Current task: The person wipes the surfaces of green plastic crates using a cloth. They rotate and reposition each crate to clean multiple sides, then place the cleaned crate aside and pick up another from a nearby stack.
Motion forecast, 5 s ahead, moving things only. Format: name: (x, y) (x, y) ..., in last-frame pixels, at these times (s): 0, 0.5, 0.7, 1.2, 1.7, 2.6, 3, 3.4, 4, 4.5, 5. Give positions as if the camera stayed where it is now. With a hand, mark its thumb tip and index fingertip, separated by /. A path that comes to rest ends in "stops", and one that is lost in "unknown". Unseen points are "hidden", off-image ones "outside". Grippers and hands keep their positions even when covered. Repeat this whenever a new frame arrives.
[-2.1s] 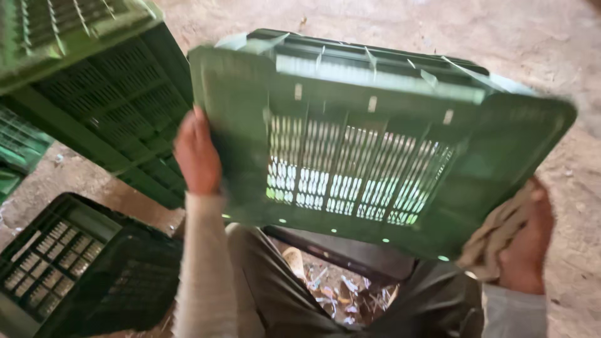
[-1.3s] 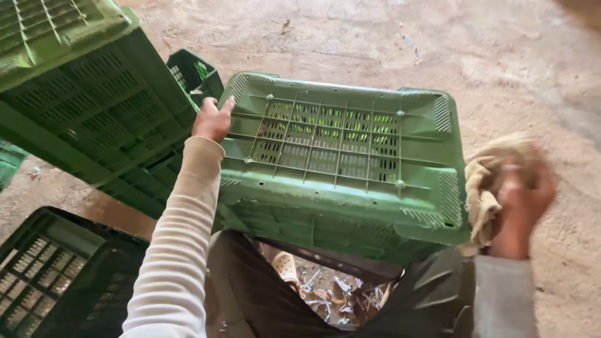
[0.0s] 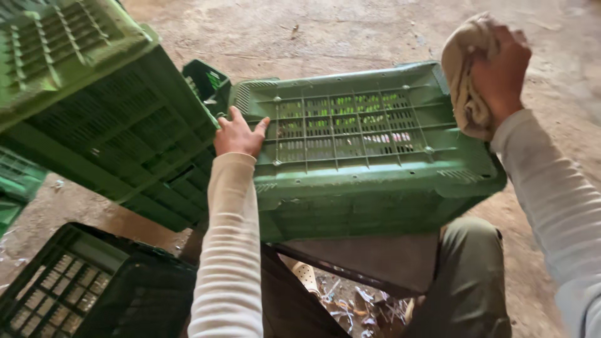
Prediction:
beige cloth: (467, 77) (433, 100) (435, 135) (447, 141) (451, 106) (467, 140) (506, 168) (406, 175) (396, 176) (476, 163) (298, 163)
left hand: (268, 121)/(229, 108) (263, 113)/(230, 109) (263, 110)/(230, 106) (344, 121)/(329, 98) (399, 141)/(381, 109) (397, 143)/(384, 112) (397, 142)/(384, 112) (386, 137)/(385, 112) (382, 131)/(379, 114) (322, 135)/(326, 118) (278, 137)/(274, 123)
right hand: (466, 48)/(468, 34) (427, 97)/(428, 89) (437, 154)/(429, 134) (443, 166)/(448, 136) (446, 112)/(461, 85) (462, 150)/(474, 129) (499, 173)/(518, 154) (399, 200)/(409, 166) (397, 200)/(398, 171) (475, 164)/(481, 138) (308, 195)/(295, 176)

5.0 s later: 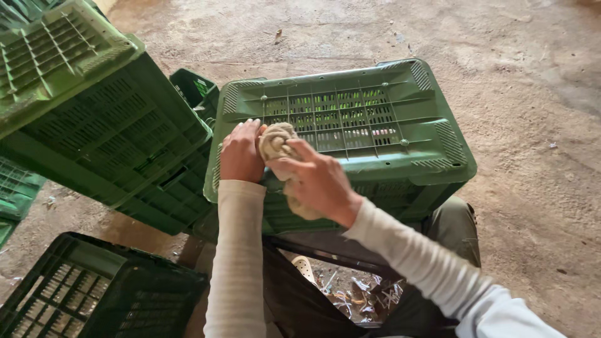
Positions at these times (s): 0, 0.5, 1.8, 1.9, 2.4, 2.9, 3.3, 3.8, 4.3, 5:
beige cloth: (281, 152) (423, 132) (257, 167) (217, 165) (219, 172) (219, 106) (209, 112) (228, 74) (280, 131) (284, 88)
left hand: (262, 131)/(257, 120) (265, 127)/(259, 122) (200, 134)/(219, 142) (176, 134)/(220, 133) (168, 136)/(205, 119) (207, 126)/(196, 119) (205, 127)/(171, 121) (227, 129)/(198, 119) (235, 135)/(219, 118) (228, 139)/(216, 121)
right hand: (293, 181)/(279, 164) (424, 135)/(423, 116) (265, 177)/(253, 158) (229, 186)/(212, 163) (238, 180)/(210, 166) (217, 92)/(200, 83) (216, 110)/(198, 107) (233, 74)/(222, 65) (305, 137)/(290, 128) (298, 83)/(288, 66)

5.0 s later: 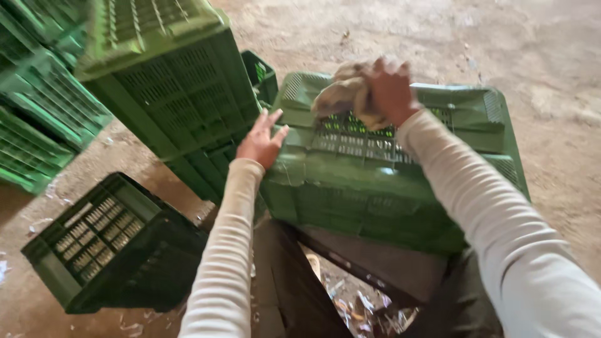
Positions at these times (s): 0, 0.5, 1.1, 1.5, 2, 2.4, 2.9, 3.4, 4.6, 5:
beige cloth: (349, 94) (427, 98) (371, 100) (478, 130) (365, 142) (496, 154) (306, 159) (484, 153) (454, 128) (365, 84)
left hand: (286, 129)/(279, 110) (296, 131)/(276, 111) (295, 132)/(278, 114) (294, 131)/(276, 115) (291, 129)/(278, 113) (291, 127)/(280, 115) (270, 118)/(277, 119) (291, 124)/(282, 118) (382, 137)/(369, 107) (366, 116)/(344, 86)
right hand: (365, 92)/(359, 74) (442, 89)/(446, 75) (370, 123)/(365, 103) (473, 142)/(482, 129) (365, 173)/(364, 152) (491, 183)/(497, 159) (318, 191)/(312, 179) (478, 177)/(479, 152) (438, 130)/(450, 112) (363, 103)/(355, 87)

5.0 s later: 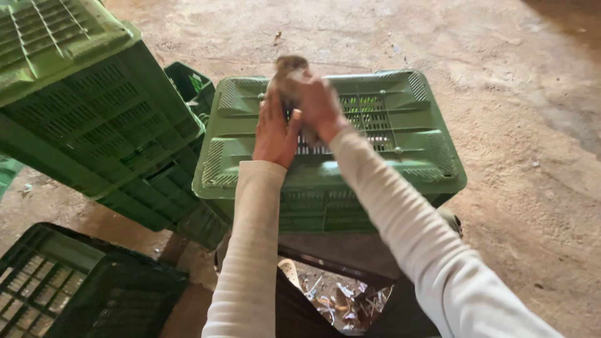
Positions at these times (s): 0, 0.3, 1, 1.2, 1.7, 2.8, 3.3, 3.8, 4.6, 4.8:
green plastic crate: (329, 150) (324, 145) (324, 147) (328, 143) (329, 148) (330, 144) (326, 148) (325, 145) (336, 130) (340, 126)
beige cloth: (291, 77) (343, 101) (350, 103) (328, 117) (444, 176) (401, 229) (452, 216) (452, 202) (463, 104) (448, 91)
left hand: (298, 108)/(271, 82) (316, 123)/(287, 101) (314, 122)/(286, 102) (308, 117)/(273, 91) (308, 117)/(279, 96) (291, 119)/(252, 93) (169, 197)/(186, 176) (188, 191)/(194, 176) (212, 91)/(179, 93) (235, 101)/(205, 78)
right hand: (294, 96)/(282, 81) (345, 92)/(346, 78) (335, 119)/(338, 95) (327, 145)/(318, 123) (420, 195)/(427, 181) (416, 248)/(417, 247) (469, 219)/(476, 205) (480, 200)/(459, 182) (484, 103)/(490, 82) (463, 95)/(473, 89)

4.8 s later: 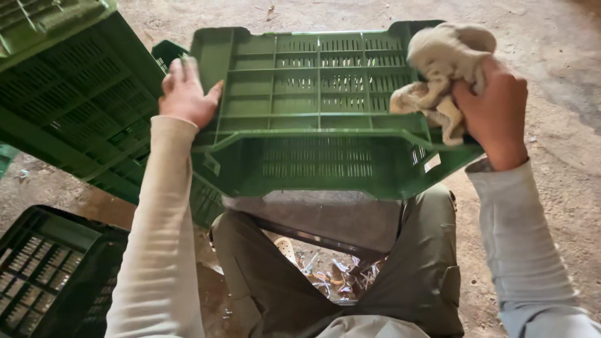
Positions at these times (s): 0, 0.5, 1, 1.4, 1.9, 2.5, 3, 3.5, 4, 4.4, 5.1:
green plastic crate: (331, 113) (326, 119) (326, 120) (318, 121) (326, 119) (325, 113) (325, 116) (328, 114) (321, 118) stops
beige cloth: (443, 75) (409, 69) (330, 81) (391, 77) (371, 41) (433, 56) (451, 89) (380, 58) (280, 35) (201, 37) (356, 82)
left hand: (221, 86)/(189, 62) (225, 83)/(218, 67) (223, 85)/(215, 75) (243, 87)/(221, 68) (233, 87)/(222, 67) (228, 79)/(209, 67) (229, 81)/(214, 73) (241, 81)/(217, 75) (222, 63)/(204, 61) (147, 48)/(175, 57) (182, 52)/(188, 61)
right hand: (459, 79)/(469, 73) (392, 89)/(409, 67) (339, 112)/(332, 81) (388, 93)/(393, 67) (381, 33)/(381, 17) (437, 63)/(447, 47) (462, 91)/(459, 74) (383, 50)/(379, 31) (285, 28)/(278, 13) (207, 37)/(196, 22) (368, 107)/(353, 82)

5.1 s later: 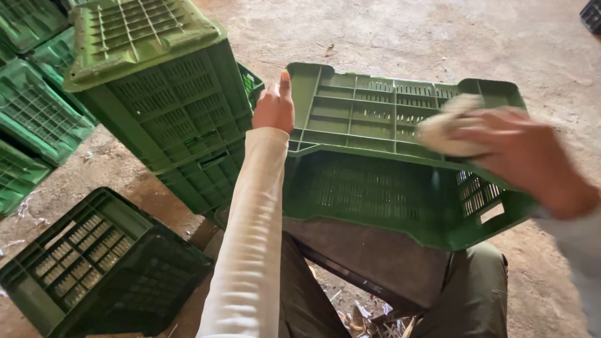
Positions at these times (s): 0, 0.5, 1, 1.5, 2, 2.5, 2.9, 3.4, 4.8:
beige cloth: (451, 128) (378, 111) (407, 126) (457, 107) (317, 68) (466, 93) (514, 150) (371, 107) (307, 110)
left hand: (285, 76)/(280, 83) (285, 73)/(276, 80) (299, 81)/(287, 92) (328, 104)/(299, 90) (303, 92)/(295, 81) (307, 90)/(290, 99) (311, 90)/(293, 98) (308, 89)/(289, 99) (250, 75)/(279, 72)
right hand: (458, 153)/(449, 128) (369, 117)/(350, 108) (416, 146)/(405, 130) (456, 99)/(468, 93) (293, 79)/(294, 77) (463, 86)/(446, 83) (524, 167)/(514, 149) (356, 144)/(346, 133) (316, 140)/(301, 114)

